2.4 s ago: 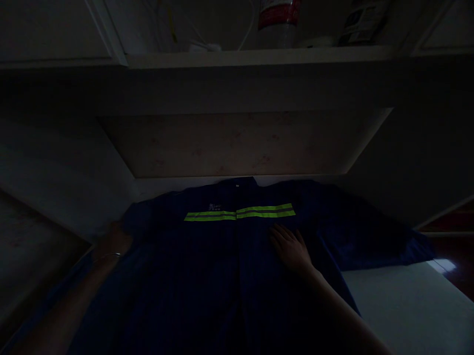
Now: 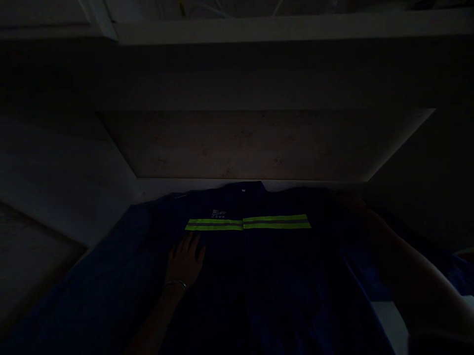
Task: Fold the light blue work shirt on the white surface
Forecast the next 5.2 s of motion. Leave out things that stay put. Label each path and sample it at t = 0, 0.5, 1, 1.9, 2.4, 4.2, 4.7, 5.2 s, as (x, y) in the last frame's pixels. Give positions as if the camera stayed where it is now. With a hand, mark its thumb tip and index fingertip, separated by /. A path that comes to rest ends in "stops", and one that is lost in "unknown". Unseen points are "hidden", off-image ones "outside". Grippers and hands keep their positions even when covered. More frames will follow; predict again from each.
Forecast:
left hand: (202, 249)/(199, 236) (203, 249)/(198, 236) (203, 249)/(199, 236) (240, 194)/(239, 185) (205, 245)/(204, 234) (214, 234)/(213, 223) stops
right hand: (332, 191)/(333, 196) (302, 208)/(297, 199) (289, 238)/(284, 229) (319, 334)/(311, 311) (321, 337)/(313, 312) unknown

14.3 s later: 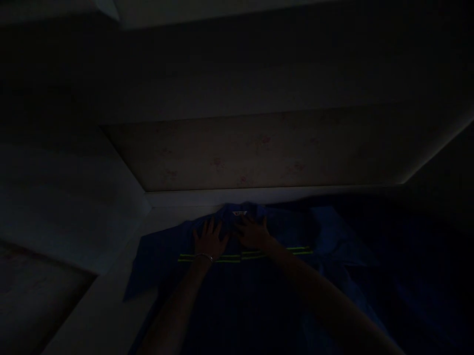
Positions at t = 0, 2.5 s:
right hand: (233, 232)/(233, 223) outside

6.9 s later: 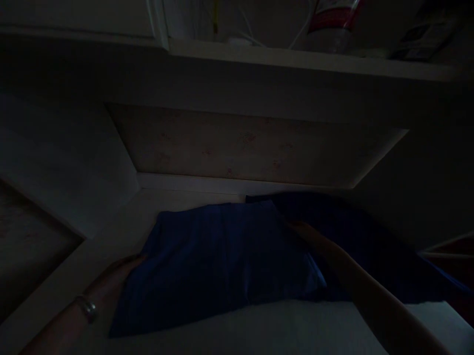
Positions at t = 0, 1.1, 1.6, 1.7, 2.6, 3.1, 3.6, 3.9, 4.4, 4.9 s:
light blue work shirt with thin stripes: (218, 261) (322, 241) (318, 249) stops
left hand: (152, 251)/(155, 256) (261, 215)/(251, 211) (281, 261)/(280, 243) (283, 262)/(280, 243) (228, 247)/(227, 259) (228, 249)/(224, 263) stops

